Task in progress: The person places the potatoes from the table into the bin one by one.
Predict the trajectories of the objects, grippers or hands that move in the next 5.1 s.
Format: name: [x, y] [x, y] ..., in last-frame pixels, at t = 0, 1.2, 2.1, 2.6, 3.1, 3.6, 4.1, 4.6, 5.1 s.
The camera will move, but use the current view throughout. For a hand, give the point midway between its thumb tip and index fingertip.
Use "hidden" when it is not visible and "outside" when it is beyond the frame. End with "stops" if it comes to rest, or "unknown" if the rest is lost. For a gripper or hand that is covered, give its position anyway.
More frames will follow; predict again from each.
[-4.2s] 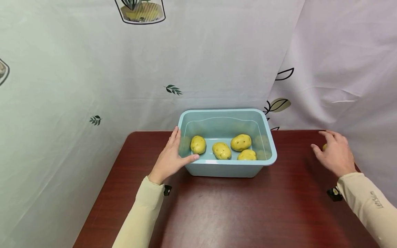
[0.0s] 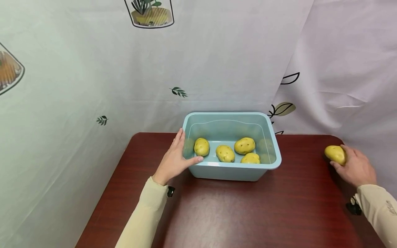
yellow potato: [336, 154] [327, 150] [320, 147] [316, 147] [313, 145] [309, 143] [305, 141] [300, 140] [295, 139]
right hand: [340, 154] [330, 149] [321, 146] [317, 146] [314, 145] [309, 143] [304, 141] [300, 140] [294, 139]

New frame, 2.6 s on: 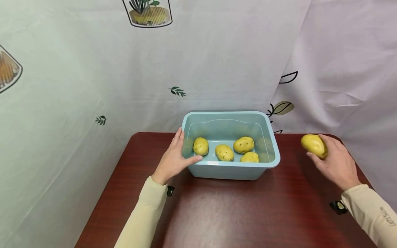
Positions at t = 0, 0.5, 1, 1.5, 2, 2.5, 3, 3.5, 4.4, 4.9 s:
yellow potato: [315, 145] [312, 144] [308, 142] [303, 140] [298, 139] [293, 138] [285, 138] [274, 137] [251, 139] [247, 139]
right hand: [316, 145] [313, 143] [308, 142] [303, 140] [298, 139] [293, 138] [284, 138] [273, 138] [250, 140] [245, 140]

